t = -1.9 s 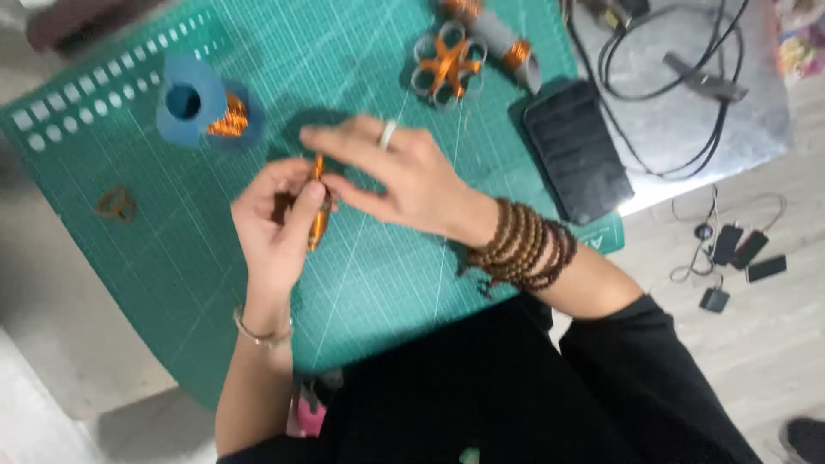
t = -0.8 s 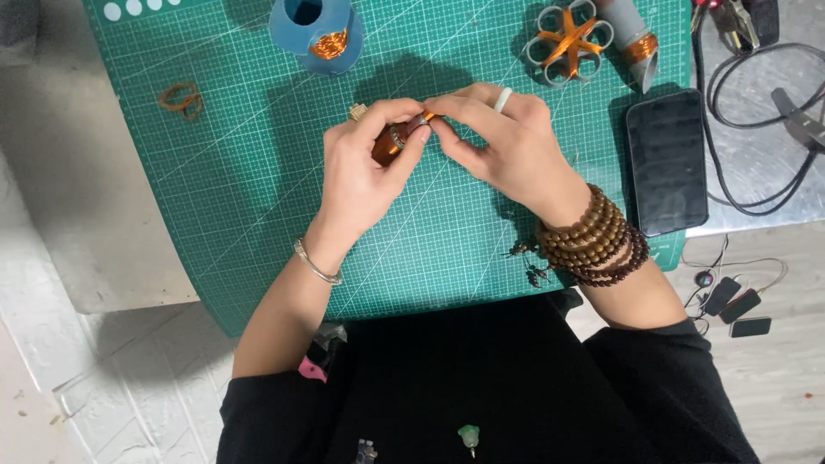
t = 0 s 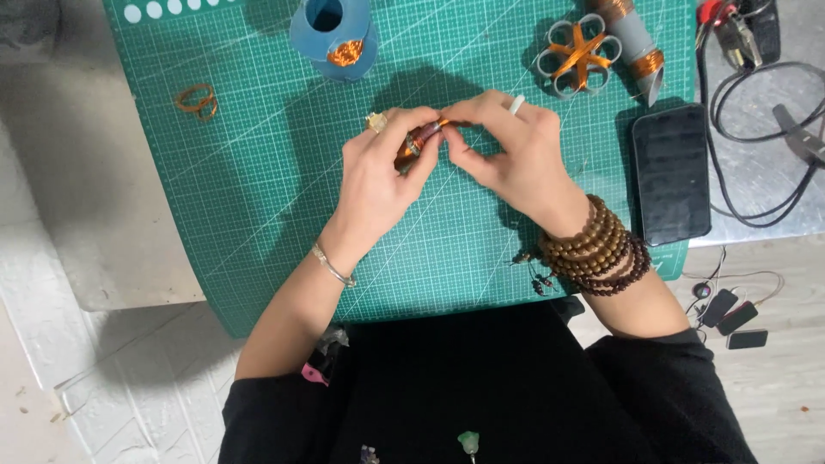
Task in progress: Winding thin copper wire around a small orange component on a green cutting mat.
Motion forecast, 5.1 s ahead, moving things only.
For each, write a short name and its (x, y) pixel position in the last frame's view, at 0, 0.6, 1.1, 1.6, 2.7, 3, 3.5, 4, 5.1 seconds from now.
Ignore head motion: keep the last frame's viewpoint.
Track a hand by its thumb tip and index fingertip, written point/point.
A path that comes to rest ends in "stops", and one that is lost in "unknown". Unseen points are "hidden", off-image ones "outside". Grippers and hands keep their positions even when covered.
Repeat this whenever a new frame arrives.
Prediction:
small orange wire-wound component: (419, 139) (417, 140) (416, 138) (418, 138) (420, 143) (435, 139) (443, 132) (445, 135) (416, 141)
right hand: (442, 129)/(445, 114) (449, 117)/(447, 124) (454, 125)/(448, 130) (453, 121)/(447, 123) (478, 108)/(470, 84) (447, 131)/(447, 120) (447, 130)/(451, 120) (447, 133)/(456, 122) (445, 130)/(452, 130)

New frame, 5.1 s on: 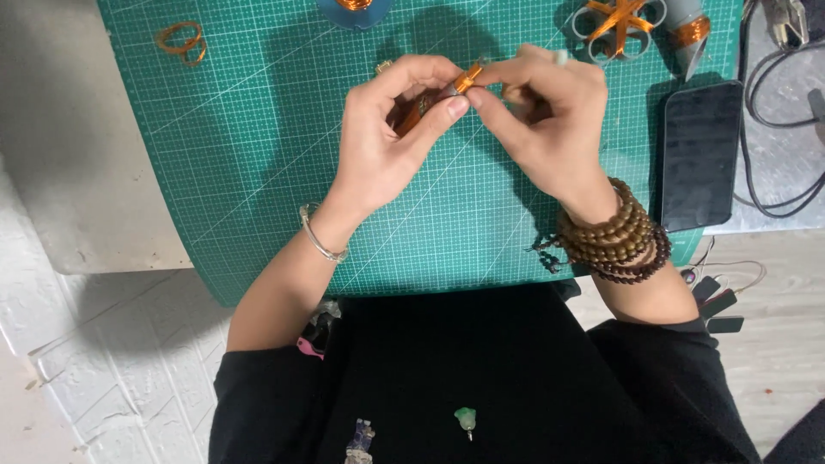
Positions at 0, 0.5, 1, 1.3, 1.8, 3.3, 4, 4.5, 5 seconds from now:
small orange wire-wound component: (434, 101) (435, 102) (430, 115) (429, 121) (434, 124) (476, 104) (448, 114) (427, 109) (433, 118)
left hand: (464, 101)/(461, 78) (462, 104)/(462, 85) (466, 122)/(465, 101) (465, 130)/(465, 115) (462, 124)/(468, 120) (448, 103)/(464, 102) (466, 113)/(462, 100) (460, 107)/(461, 92) (444, 98)/(455, 67)
right hand: (469, 90)/(475, 90) (467, 95)/(487, 52) (467, 110)/(471, 85) (463, 124)/(470, 100) (460, 124)/(470, 109) (470, 103)/(497, 110) (491, 102)/(486, 77) (480, 92)/(474, 94) (484, 90)/(470, 94)

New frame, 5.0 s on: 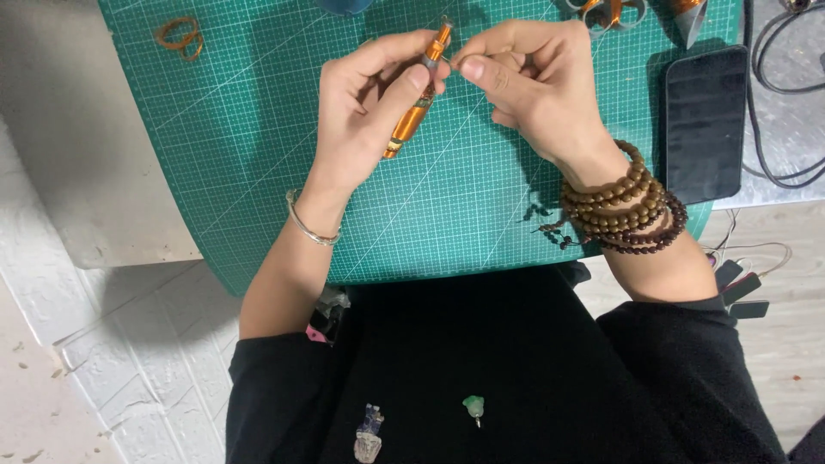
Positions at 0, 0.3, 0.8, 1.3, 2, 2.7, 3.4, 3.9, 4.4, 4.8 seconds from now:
small orange wire-wound component: (418, 94) (424, 72) (425, 72) (421, 78) (425, 75) (423, 76) (429, 68) (429, 69) (430, 72) (436, 68)
left hand: (427, 72)/(437, 40) (440, 70)/(445, 36) (430, 71)/(455, 38) (442, 77)/(443, 55) (440, 74)/(451, 64) (430, 77)/(456, 66) (428, 75)/(459, 49) (449, 73)/(441, 63) (438, 59)/(442, 63) (441, 68)/(450, 56)
right hand: (467, 61)/(455, 67) (470, 62)/(457, 64) (463, 72)/(451, 70) (466, 80)/(456, 74) (470, 73)/(459, 68) (470, 72)/(456, 69) (467, 70)/(457, 60) (474, 69)/(472, 56) (469, 68)/(462, 52) (464, 70)/(457, 56)

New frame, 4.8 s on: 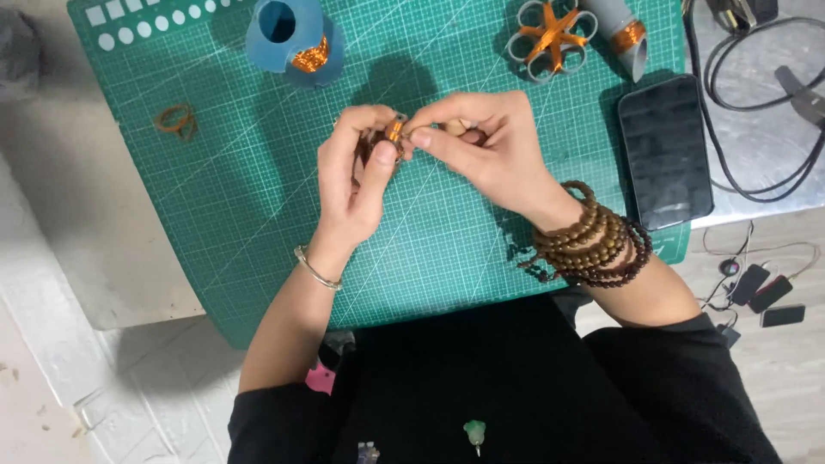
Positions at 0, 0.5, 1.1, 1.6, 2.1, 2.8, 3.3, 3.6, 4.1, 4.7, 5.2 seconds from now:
small orange wire-wound component: (385, 139) (385, 142) (379, 140) (375, 144) (383, 142) (382, 125) (407, 144) (411, 153) (434, 166) (423, 174) (375, 155)
left hand: (388, 140)/(398, 126) (381, 137)/(395, 121) (380, 130)/(391, 113) (375, 133)/(378, 122) (378, 128)/(384, 108) (375, 124)/(391, 110) (413, 144)/(413, 126) (421, 151)/(405, 146) (443, 169)/(424, 156) (436, 178)/(421, 160) (396, 148)/(394, 134)
right hand: (411, 138)/(401, 128) (413, 148)/(405, 142) (411, 156)/(398, 147) (409, 152)/(397, 137) (412, 148)/(402, 136) (416, 137)/(408, 121) (424, 143)/(407, 137) (416, 149)/(414, 139) (424, 141)/(428, 143) (411, 137)/(413, 143) (415, 130)/(413, 132)

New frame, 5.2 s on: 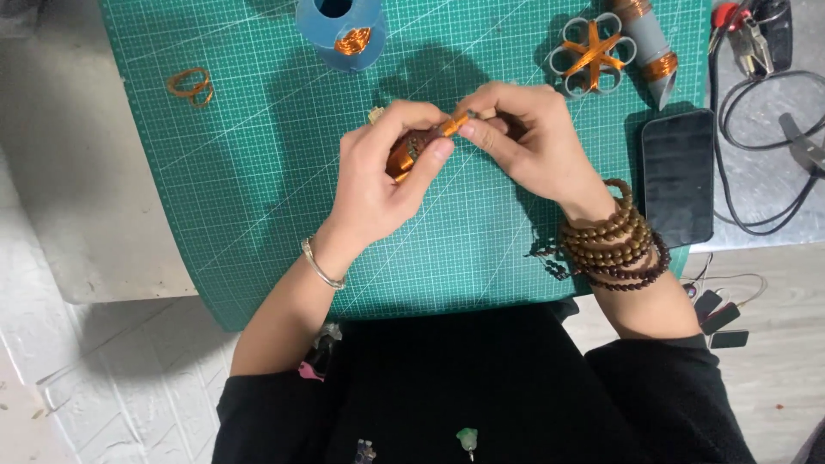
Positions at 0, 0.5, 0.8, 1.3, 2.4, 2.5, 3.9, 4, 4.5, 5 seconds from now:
small orange wire-wound component: (423, 146) (428, 139) (428, 136) (425, 127) (442, 136) (442, 133) (445, 152) (437, 148) (430, 134) (431, 150)
left hand: (448, 141)/(444, 126) (431, 124)/(430, 125) (430, 121)/(420, 121) (425, 110)/(425, 100) (447, 134)/(442, 127) (449, 135)/(441, 127) (462, 153)/(453, 140) (454, 149)/(449, 135) (444, 135)/(443, 132) (438, 127)/(443, 133)
right hand: (460, 126)/(456, 127) (464, 127)/(446, 122) (459, 136)/(444, 124) (463, 116)/(455, 103) (458, 123)/(457, 117) (458, 122)/(456, 118) (462, 127)/(461, 141) (464, 127)/(466, 140) (462, 125)/(459, 132) (451, 133)/(451, 122)

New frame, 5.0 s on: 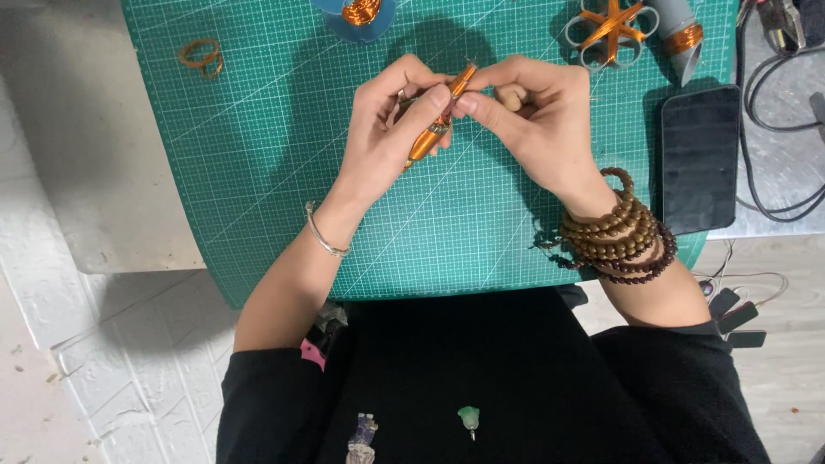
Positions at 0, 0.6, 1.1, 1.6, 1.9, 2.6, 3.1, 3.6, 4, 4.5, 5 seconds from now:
small orange wire-wound component: (438, 117) (438, 117) (434, 121) (433, 113) (437, 108) (438, 96) (440, 97) (447, 108) (442, 99) (446, 110) (439, 114)
left hand: (445, 92)/(451, 100) (445, 92)/(461, 91) (441, 93)/(461, 98) (442, 90)/(454, 78) (441, 87)/(451, 92) (450, 99)/(452, 75) (457, 102)/(450, 96) (444, 97)/(451, 103) (453, 101)/(452, 95) (446, 100)/(455, 110) (442, 93)/(457, 95)

